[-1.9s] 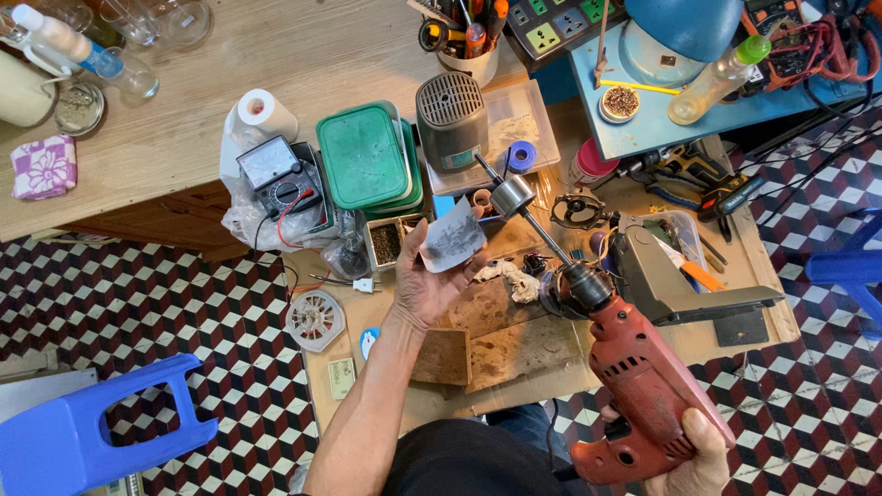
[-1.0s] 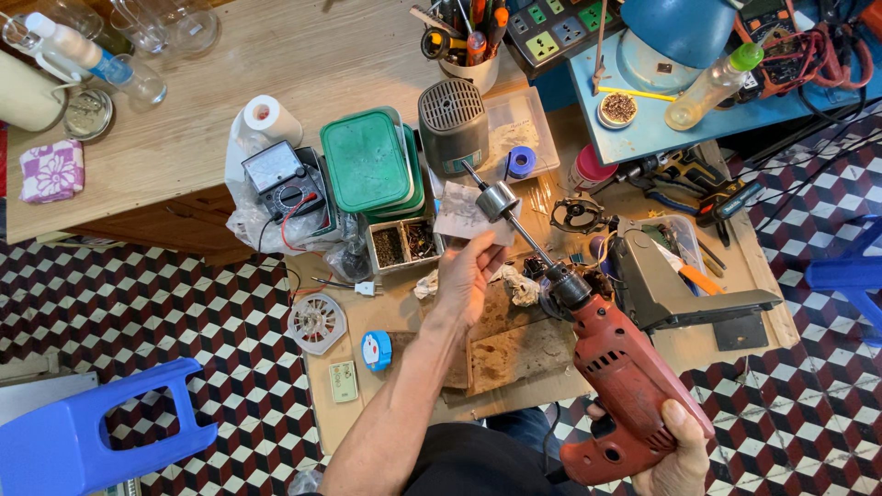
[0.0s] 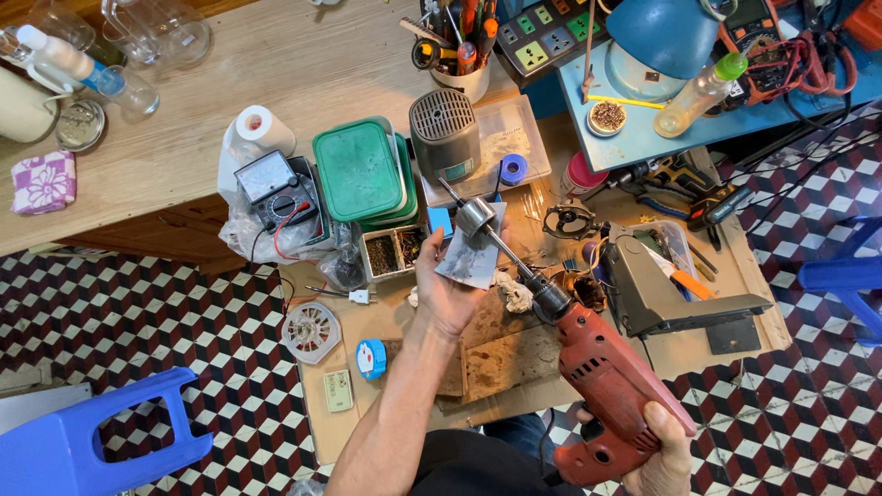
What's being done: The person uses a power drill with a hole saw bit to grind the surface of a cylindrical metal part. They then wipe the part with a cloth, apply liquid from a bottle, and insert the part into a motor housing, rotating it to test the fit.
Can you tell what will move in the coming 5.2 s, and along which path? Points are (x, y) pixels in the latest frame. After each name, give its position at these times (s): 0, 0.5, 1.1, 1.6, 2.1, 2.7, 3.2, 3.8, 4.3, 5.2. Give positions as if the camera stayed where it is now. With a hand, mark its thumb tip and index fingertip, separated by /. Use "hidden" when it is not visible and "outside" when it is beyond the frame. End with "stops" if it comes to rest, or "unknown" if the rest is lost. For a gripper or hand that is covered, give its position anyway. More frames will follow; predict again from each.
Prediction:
red power drill: (609, 379) (610, 374) (610, 375) (603, 374) (591, 372) (586, 373) (584, 368) (574, 358) (559, 352) (548, 346)
metal motor rotor with shaft: (475, 216) (476, 222) (476, 219) (470, 216) (461, 232) (453, 234) (449, 233) (439, 233) (427, 234) (414, 235)
blue-backed sandpaper piece: (469, 252) (456, 249) (458, 248) (471, 230) (461, 240) (445, 230) (442, 230) (432, 232) (419, 233) (405, 234)
left hand: (442, 230)/(481, 215) (412, 218)/(467, 220) (429, 263)/(449, 239) (450, 227)/(472, 209) (446, 200)/(462, 206) (452, 196)/(461, 199) (450, 199)/(458, 200) (444, 202)/(443, 205) (428, 206)/(430, 209) (414, 208)/(414, 210)
right hand: (658, 407)/(619, 368) (655, 400)/(620, 364) (657, 402)/(623, 367) (646, 400)/(615, 362) (623, 398)/(607, 364) (621, 398)/(607, 364) (621, 391)/(600, 358) (617, 356)/(579, 340) (600, 344)/(565, 330) (589, 339)/(554, 331)

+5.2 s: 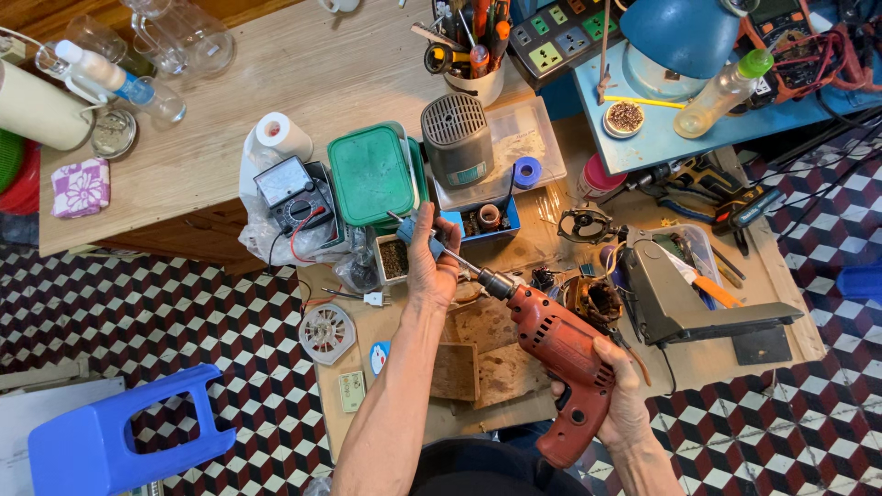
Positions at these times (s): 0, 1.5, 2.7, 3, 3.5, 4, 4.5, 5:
red power drill: (562, 351) (558, 354) (569, 353) (573, 356) (605, 406) (610, 472) (608, 452) (602, 455)
metal motor rotor with shaft: (427, 238) (417, 244) (424, 239) (423, 237) (468, 287) (501, 344) stops
blue-backed sandpaper piece: (419, 237) (409, 243) (416, 240) (415, 240) (461, 287) (495, 353) (467, 318) (515, 337)
left hand: (427, 211)/(428, 213) (405, 217)/(420, 217) (414, 214)/(426, 214) (417, 213)/(426, 214) (472, 263)/(478, 268) (515, 337)/(519, 353) (496, 319)/(448, 291) (529, 391)/(488, 361)
right hand: (606, 345)/(569, 336) (599, 349)/(564, 337) (609, 354)/(576, 335) (616, 357)/(581, 335) (652, 409)/(613, 381) (646, 473)/(610, 454) (642, 445)/(601, 433) (638, 451)/(599, 438)

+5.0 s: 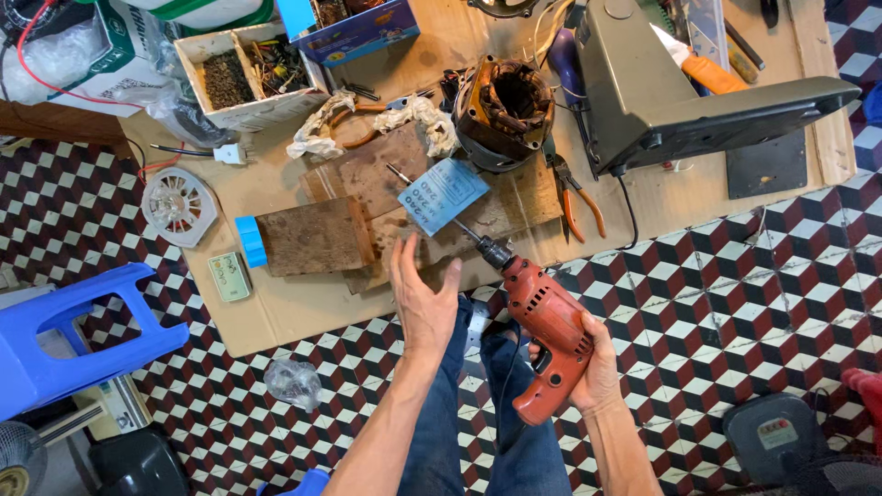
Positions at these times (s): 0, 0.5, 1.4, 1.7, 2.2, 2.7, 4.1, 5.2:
metal motor rotor with shaft: (434, 198) (433, 195) (430, 190) (434, 189) (454, 178) (439, 187) (419, 206) (419, 209)
blue-backed sandpaper piece: (442, 194) (449, 189) (392, 105) stops
left hand: (459, 258)/(408, 226) (459, 223)/(416, 156) (525, 233)/(534, 241) (521, 229)/(532, 237) (540, 224)/(550, 241) (533, 224)/(536, 243) (514, 240)/(517, 255) (494, 257)/(501, 262)
right hand: (588, 314)/(549, 302) (590, 305)/(549, 297) (593, 311)/(548, 304) (591, 314)/(548, 305) (596, 323)/(558, 306) (598, 318)/(556, 307) (583, 325)/(540, 318) (586, 318)/(545, 311)

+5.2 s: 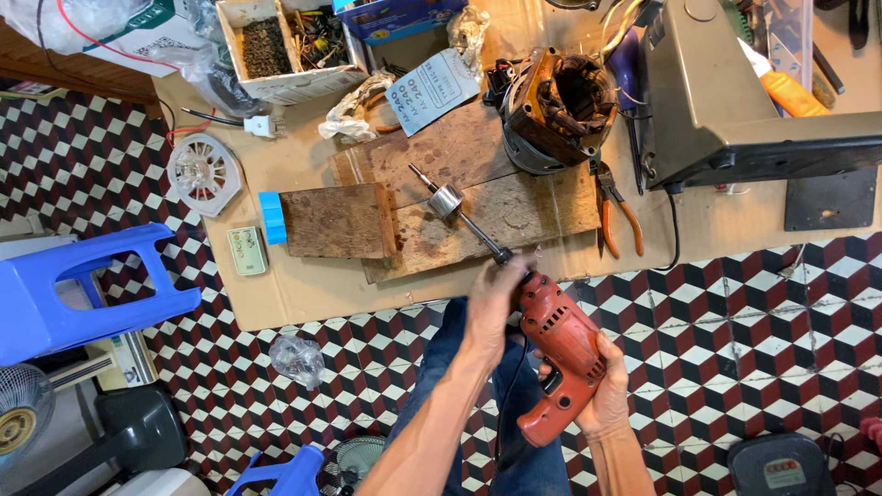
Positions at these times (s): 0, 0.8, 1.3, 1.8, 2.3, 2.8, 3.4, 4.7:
red power drill: (561, 339) (577, 337) (581, 342) (577, 343) (562, 336) (554, 337) stops
metal motor rotor with shaft: (444, 201) (444, 210) (449, 208) (437, 202) (436, 200) (429, 208) (435, 202) (423, 212)
left hand: (517, 260)/(522, 266) (490, 240)/(495, 250) (544, 268)/(551, 277) (536, 262)/(553, 279) (529, 251)/(542, 262) (527, 243)/(536, 258) (525, 240)/(534, 254) (522, 248)/(524, 261)
right hand: (604, 334)/(561, 321) (614, 341)/(581, 321) (628, 338)/(579, 325) (648, 363)/(569, 327) (601, 336)/(561, 325) (595, 337)/(557, 324) (607, 333)/(564, 318) (595, 328)/(551, 320)

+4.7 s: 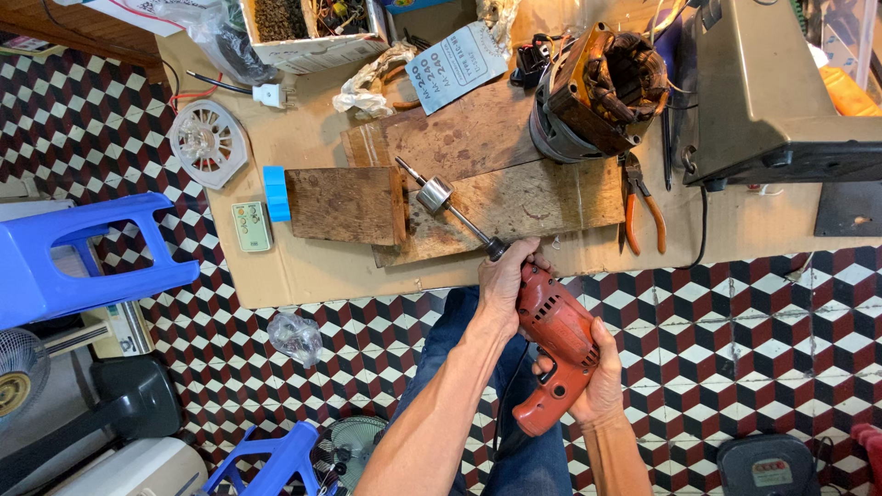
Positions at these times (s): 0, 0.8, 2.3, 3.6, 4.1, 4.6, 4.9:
red power drill: (557, 328) (555, 331) (636, 384) (634, 286) (636, 269) (648, 272) (632, 273)
metal motor rotor with shaft: (433, 196) (437, 190) (567, 179) outside outside outside outside
blue-backed sandpaper piece: (455, 66) (455, 66) (479, 72) outside outside outside outside
left hand: (533, 238)/(534, 251) (535, 240)/(534, 252) (477, 90)/(491, 52) (430, 14)/outside outside outside outside
right hand: (601, 323)/(557, 313) (601, 327)/(556, 313) (712, 371)/(652, 303) (698, 323)/(663, 249) (701, 303)/(664, 230) (728, 311)/(683, 235) (706, 314)/(662, 240)

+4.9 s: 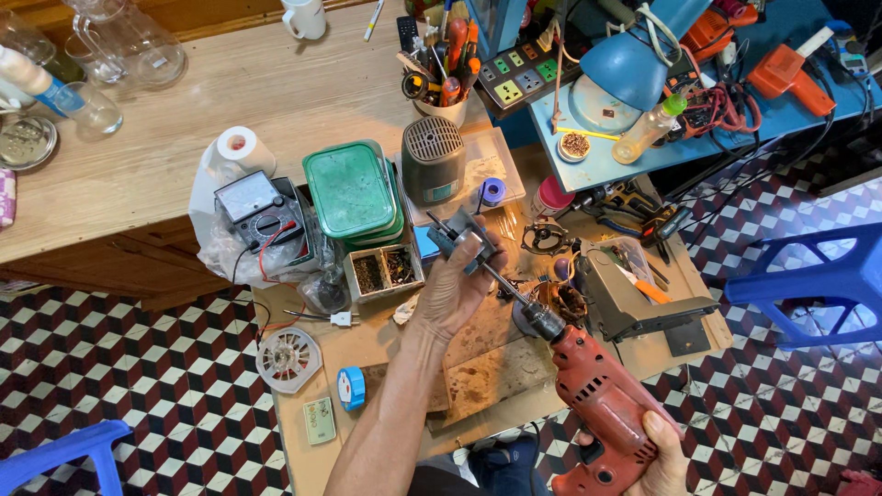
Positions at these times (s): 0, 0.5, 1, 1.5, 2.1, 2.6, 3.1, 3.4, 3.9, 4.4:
red power drill: (602, 400) (581, 377) (566, 359) (553, 349) (548, 351) stops
metal motor rotor with shaft: (470, 248) (443, 253) (414, 249) (398, 249) (392, 250) stops
blue-backed sandpaper piece: (460, 240) (429, 248) (402, 246) (386, 248) (380, 251) stops
left hand: (470, 243)/(479, 223) (446, 226)/(449, 221) (415, 224)/(418, 217) (396, 224)/(399, 217) (390, 227)/(394, 219) (390, 228)/(395, 223) (387, 226)/(390, 220) (387, 223)/(389, 219) (385, 226)/(386, 217) (387, 225)/(387, 212)
right hand: (651, 413)/(609, 376) (625, 378)/(591, 362) (609, 354)/(572, 345) (594, 342)/(557, 333) (588, 345)/(552, 337) stops

